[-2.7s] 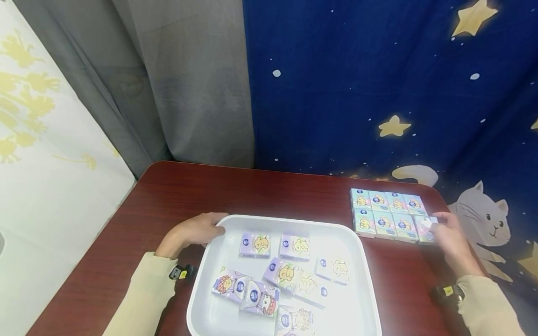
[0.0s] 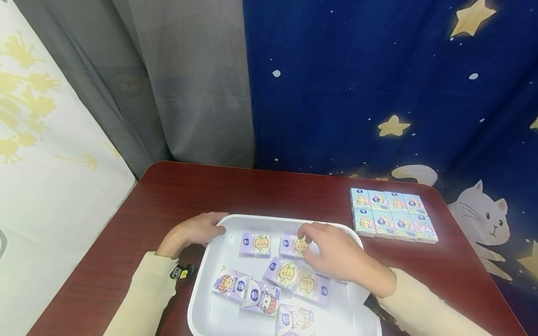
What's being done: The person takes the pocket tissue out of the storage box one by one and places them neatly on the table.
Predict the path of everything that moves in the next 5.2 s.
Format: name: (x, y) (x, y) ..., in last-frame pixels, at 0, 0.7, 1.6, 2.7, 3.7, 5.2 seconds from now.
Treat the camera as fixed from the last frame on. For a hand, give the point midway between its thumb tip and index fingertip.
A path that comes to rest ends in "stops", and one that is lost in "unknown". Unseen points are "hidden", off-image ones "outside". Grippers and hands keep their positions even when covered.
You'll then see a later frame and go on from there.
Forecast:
purple tissue pack with yellow cartoon: (282, 273) (280, 274) (285, 285) (308, 265) (351, 245) (371, 251)
right hand: (297, 246) (277, 271) (279, 282) (306, 258) (349, 241) (370, 249)

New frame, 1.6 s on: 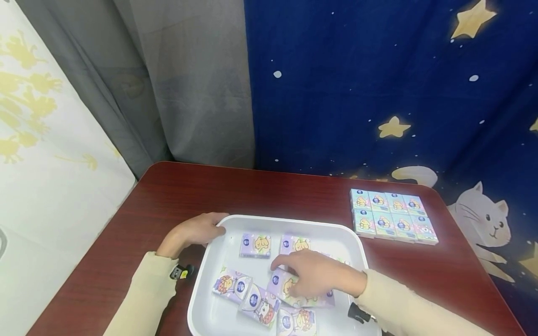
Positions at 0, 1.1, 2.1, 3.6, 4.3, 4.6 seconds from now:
purple tissue pack with yellow cartoon: (285, 286) (309, 266) (352, 246) (371, 253) stops
right hand: (279, 283) (306, 259) (349, 242) (370, 250) stops

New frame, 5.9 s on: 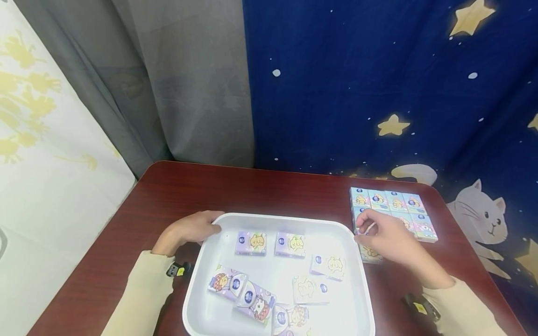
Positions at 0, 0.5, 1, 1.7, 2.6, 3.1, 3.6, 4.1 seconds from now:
purple tissue pack with yellow cartoon: (311, 289) (311, 289) (311, 289) (311, 291) (328, 266) (351, 251) (376, 241) (396, 242)
right hand: (351, 234) (315, 261) (310, 287) (304, 281) (319, 263) (340, 239) (369, 230) (392, 233)

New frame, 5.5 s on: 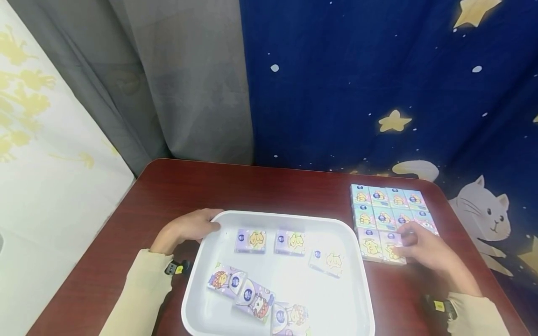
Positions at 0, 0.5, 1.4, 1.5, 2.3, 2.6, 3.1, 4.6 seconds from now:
purple tissue pack with orange and red cartoon: (290, 317) (290, 317) (290, 317) (290, 317) (290, 317) (290, 317) (290, 318) (304, 300)
right hand: (394, 242) (394, 244) (371, 244) (362, 248) (309, 279) (299, 296) (291, 312) (309, 303)

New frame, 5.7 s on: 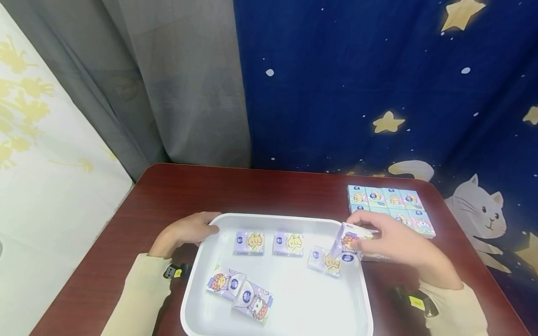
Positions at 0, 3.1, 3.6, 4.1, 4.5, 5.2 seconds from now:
purple tissue pack with orange and red cartoon: (353, 243) (416, 249) (414, 249) stops
right hand: (343, 239) (413, 251) (416, 248) (415, 247) (418, 239) (360, 233)

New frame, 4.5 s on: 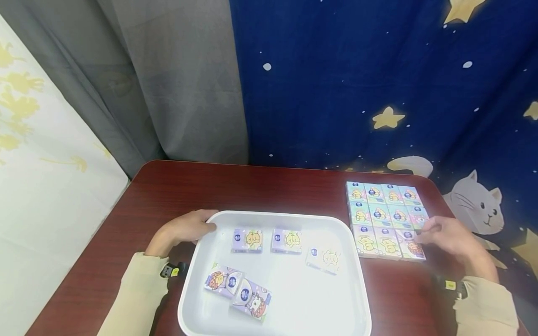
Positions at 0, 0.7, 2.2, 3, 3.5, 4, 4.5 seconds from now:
purple tissue pack with yellow cartoon: (323, 258) (323, 258) (321, 259) (314, 256) (332, 243) (359, 231) (383, 228)
right hand: (417, 236) (359, 230) (306, 250) (306, 248) (325, 234) (356, 221) (383, 219)

